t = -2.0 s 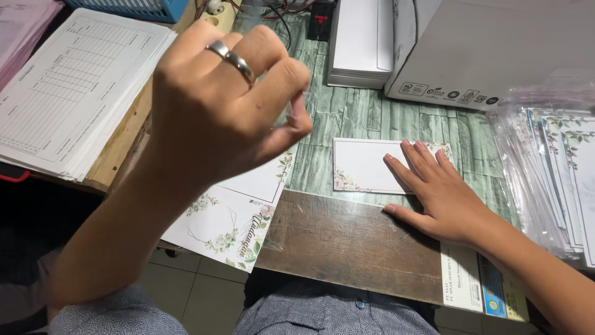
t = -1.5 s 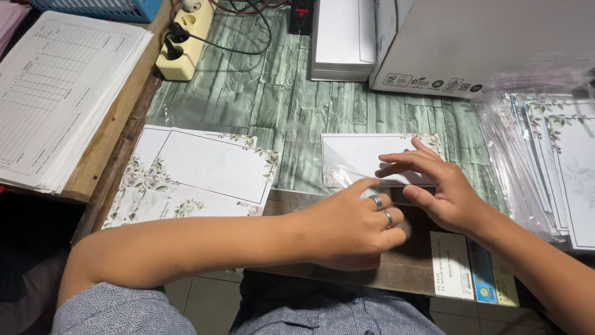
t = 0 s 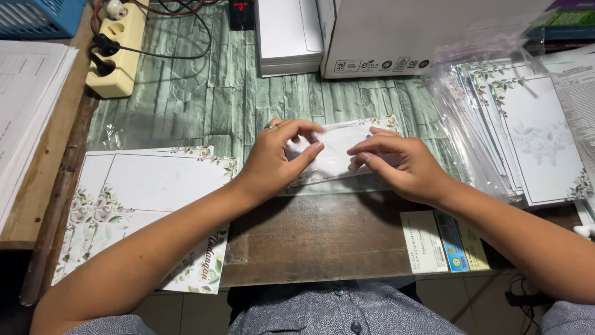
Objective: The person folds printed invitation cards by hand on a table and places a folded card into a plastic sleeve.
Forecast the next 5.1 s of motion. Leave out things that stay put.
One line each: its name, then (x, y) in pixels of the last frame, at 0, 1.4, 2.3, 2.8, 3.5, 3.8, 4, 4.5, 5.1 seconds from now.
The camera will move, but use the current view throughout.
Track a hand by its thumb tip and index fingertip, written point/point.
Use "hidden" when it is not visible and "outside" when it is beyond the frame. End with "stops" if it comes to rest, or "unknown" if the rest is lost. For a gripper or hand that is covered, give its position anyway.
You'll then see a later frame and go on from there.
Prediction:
folded floral invitation card: (342, 152) (342, 152) (349, 151) (358, 153) (360, 153) (357, 151) (360, 149) (365, 130) (361, 121)
clear plastic sleeve: (330, 160) (332, 165) (324, 161) (295, 203) (277, 204) (272, 205) (272, 207) (279, 205) (275, 206)
left hand: (323, 150)/(324, 131) (339, 172)/(339, 136) (313, 152)/(318, 144) (327, 178)/(313, 173) (326, 166)/(323, 163) (320, 156)/(316, 158) (324, 162)/(320, 161) (327, 161)/(324, 158) (322, 156)/(324, 158)
right hand: (362, 159)/(351, 153) (356, 159)/(352, 146) (369, 165)/(386, 123) (364, 174)/(388, 139) (365, 182)/(377, 141) (364, 184)/(372, 135) (368, 183)/(373, 143) (383, 164)/(369, 140) (390, 146)/(397, 86)

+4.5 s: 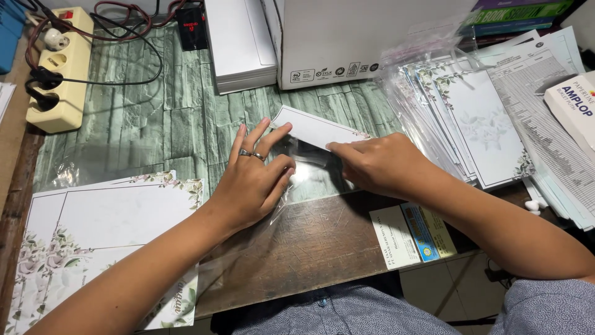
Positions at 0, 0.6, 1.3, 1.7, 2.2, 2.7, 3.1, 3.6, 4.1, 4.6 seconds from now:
folded floral invitation card: (325, 135) (318, 127) (319, 116) (329, 106) (329, 108) (321, 143) (322, 138) (319, 135) (327, 135) (329, 135)
clear plastic sleeve: (249, 221) (245, 223) (242, 235) (233, 235) (234, 227) (233, 225) (233, 217) (233, 215) (238, 221) (241, 226)
left hand: (291, 170)/(288, 168) (286, 166)/(289, 168) (292, 168)/(264, 158) (278, 167)/(271, 163) (286, 172)/(265, 164) (286, 183)/(273, 170) (274, 168)/(262, 123) (267, 157)/(252, 155) (255, 158)/(267, 144) (256, 150)/(266, 138)
right hand: (347, 166)/(331, 145) (351, 148)/(347, 91) (356, 117)/(356, 96) (373, 97)/(375, 91) (371, 98)/(373, 91) (352, 123)/(349, 114) (359, 120)/(354, 108) (359, 116)/(357, 104) (371, 111)/(364, 98) (371, 112)/(365, 102)

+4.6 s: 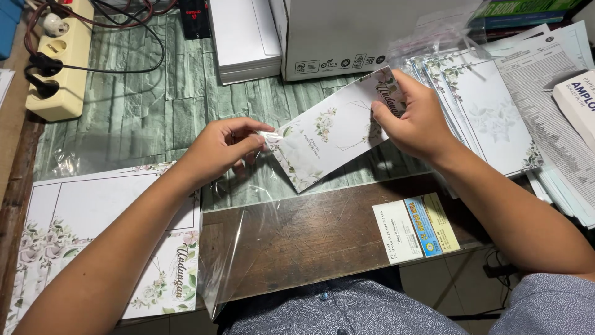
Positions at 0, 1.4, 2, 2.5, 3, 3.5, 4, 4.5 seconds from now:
folded floral invitation card: (335, 128) (303, 161) (277, 192) (274, 218) (286, 230) (304, 214) (304, 225) (300, 229)
clear plastic sleeve: (244, 219) (265, 217) (265, 212) (271, 224) (286, 230) (304, 217) (304, 222) (300, 226)
left hand: (260, 142)/(270, 130) (276, 146)/(278, 135) (276, 142)/(277, 133) (279, 144)/(281, 137) (284, 146)/(286, 137) (287, 156)/(287, 149) (286, 150)/(289, 147) (285, 150)/(290, 148)
right hand: (378, 105)/(371, 94) (355, 116)/(348, 97) (342, 156)/(320, 130) (334, 172)/(315, 148) (329, 171)/(323, 160) (339, 139)/(332, 136) (337, 144)/(333, 143) (334, 151)/(331, 144)

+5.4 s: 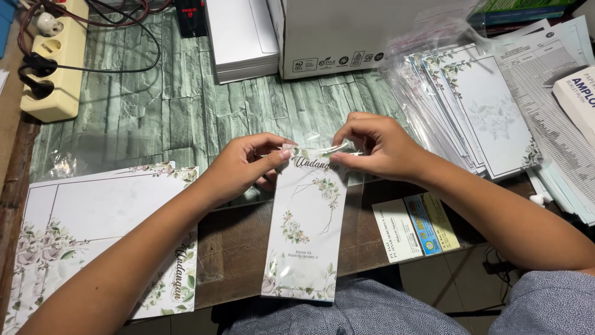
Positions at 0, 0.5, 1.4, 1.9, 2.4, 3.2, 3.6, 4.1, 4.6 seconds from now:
folded floral invitation card: (305, 223) (303, 157) (310, 203) (313, 207) (317, 207) (313, 220) (317, 220) (314, 215) (306, 212)
clear plastic sleeve: (305, 221) (303, 157) (310, 201) (313, 204) (317, 205) (312, 217) (317, 218) (314, 215) (306, 212)
thin clear adhesive backing strip: (321, 151) (355, 141) (304, 100) stops
left hand: (285, 152)/(291, 148) (273, 135)/(290, 155) (275, 138)/(283, 132) (278, 138)/(281, 130) (280, 141)/(285, 129) (283, 147)/(291, 131) (285, 155)/(293, 141) (283, 159)/(292, 133) (279, 152)/(289, 136)
right hand: (333, 157)/(337, 149) (356, 103)/(357, 102) (341, 133)/(356, 74) (342, 132)/(329, 124) (340, 130)/(320, 125) (335, 150)/(318, 137) (336, 150)/(318, 135) (335, 147)/(318, 136) (334, 145)/(315, 133)

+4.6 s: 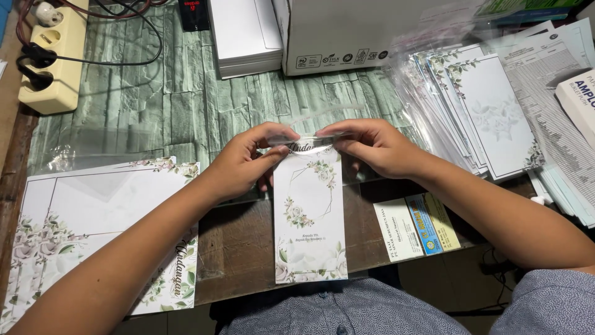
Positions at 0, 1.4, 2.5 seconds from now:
folded floral invitation card: (309, 209) (312, 190) (340, 140)
clear plastic sleeve: (309, 209) (312, 190) (340, 140)
left hand: (282, 149)/(292, 133) (286, 148)/(291, 130) (366, 197)/(330, 95)
right hand: (337, 143)/(319, 131) (337, 147)/(329, 145) (362, 179)/(354, 131)

